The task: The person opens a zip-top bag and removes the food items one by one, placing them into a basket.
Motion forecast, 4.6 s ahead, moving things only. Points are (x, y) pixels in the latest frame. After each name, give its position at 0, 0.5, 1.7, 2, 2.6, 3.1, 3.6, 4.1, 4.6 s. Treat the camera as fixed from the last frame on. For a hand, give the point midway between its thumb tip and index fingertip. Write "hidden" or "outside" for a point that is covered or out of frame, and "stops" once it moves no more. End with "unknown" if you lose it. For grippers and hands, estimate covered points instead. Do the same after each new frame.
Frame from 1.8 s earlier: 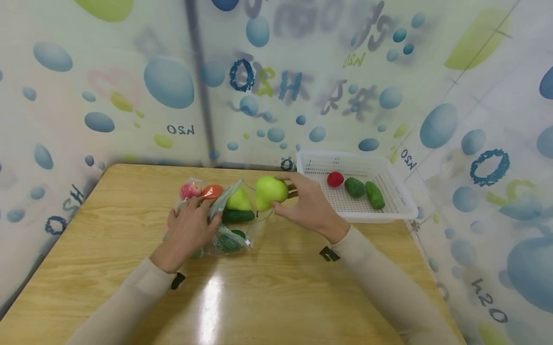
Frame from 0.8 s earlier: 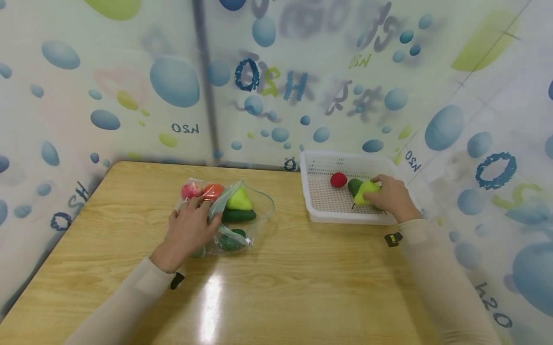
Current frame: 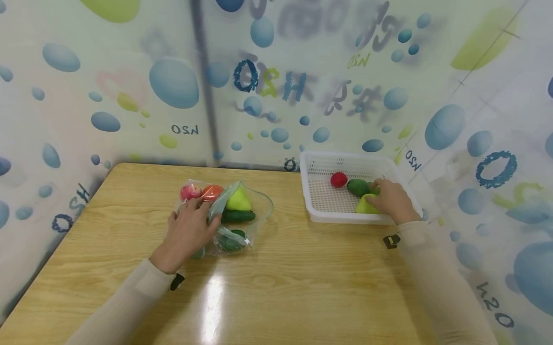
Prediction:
yellow-green pear: (239, 200) (239, 200) (242, 203) (241, 202) (239, 204) (240, 207) (241, 208) (247, 201) (259, 188)
left hand: (212, 209) (217, 205) stops
right hand: (364, 193) (336, 185) (239, 203) (235, 203) (233, 208) (233, 208) (235, 208) (240, 201) (252, 188)

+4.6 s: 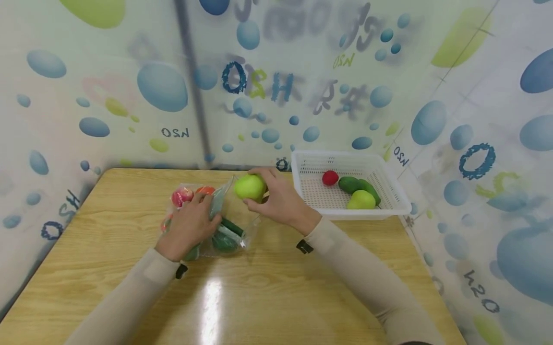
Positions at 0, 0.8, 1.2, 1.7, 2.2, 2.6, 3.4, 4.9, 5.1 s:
yellow-green pear: (250, 188) (312, 172) (331, 179) (340, 191) (338, 194) (339, 194) hidden (341, 195) (341, 195)
right hand: (243, 188) (303, 171) (324, 178) (333, 188) (333, 191) (334, 190) (298, 181) (223, 222) (221, 224)

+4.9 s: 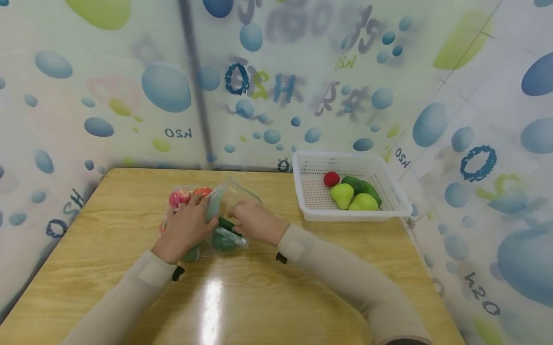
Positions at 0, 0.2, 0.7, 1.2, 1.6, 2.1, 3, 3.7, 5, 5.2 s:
long dark green cucumber: (226, 224) (225, 224) (228, 224) (227, 223) (228, 218) (234, 216) (267, 189) (316, 164) (308, 192) (307, 192)
right hand: (225, 222) (223, 224) (225, 226) (229, 225) (236, 217) (245, 210) (283, 181) (328, 176) (309, 200) (310, 202)

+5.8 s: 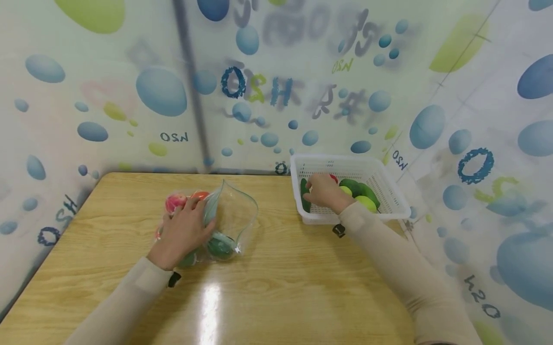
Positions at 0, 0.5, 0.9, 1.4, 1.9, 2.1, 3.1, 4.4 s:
dark green avocado: (220, 247) (220, 247) (220, 247) (220, 247) (220, 243) (222, 241) (230, 232) (238, 219)
right hand: (301, 192) (288, 183) (254, 199) (216, 237) (215, 245) (216, 242) (216, 233) (229, 218)

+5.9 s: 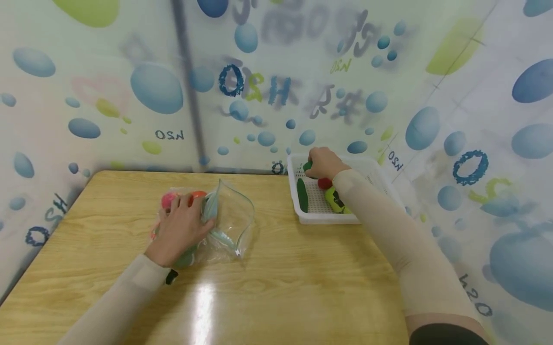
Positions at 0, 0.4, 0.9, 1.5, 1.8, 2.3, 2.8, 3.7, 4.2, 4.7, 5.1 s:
dark green avocado: (308, 167) (309, 178) (310, 179) (312, 179) stops
orange-red tomato: (198, 196) (198, 196) (198, 196) (212, 205) (219, 210) (223, 215) (222, 218) (227, 219) (245, 203) (284, 183) (310, 178)
clear zip-top bag: (210, 223) (207, 222) (207, 222) (209, 223) (209, 223) (208, 227) (207, 230) (205, 229) (202, 227) stops
left hand: (204, 210) (204, 207) (206, 205) (204, 204) (202, 209) (201, 219) (200, 222) (196, 205) (189, 205) (187, 214) (184, 213)
right hand: (304, 168) (305, 177) (306, 175) (282, 172) (248, 194) (222, 218) (217, 218) (222, 219) (240, 204) (275, 183) (303, 180)

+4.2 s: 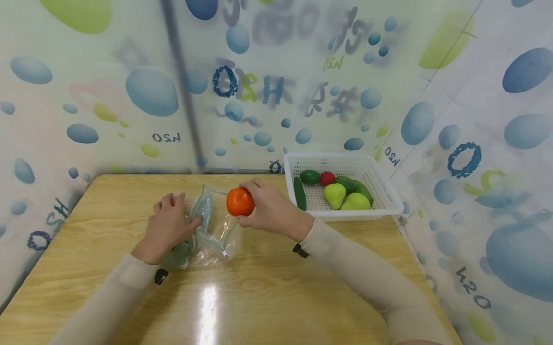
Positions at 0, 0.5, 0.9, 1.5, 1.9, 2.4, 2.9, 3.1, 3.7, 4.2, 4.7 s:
orange-red tomato: (240, 202) (278, 181) (306, 176) (311, 187) (313, 193) stops
left hand: (187, 206) (184, 215) (182, 214) (181, 210) (180, 209) (180, 211) (181, 211) (183, 211) (187, 218) (184, 220) (177, 220)
right hand: (235, 204) (270, 182) (299, 178) (308, 189) (306, 191) (305, 186) (285, 184) (262, 196) (199, 230) (217, 231) (217, 230)

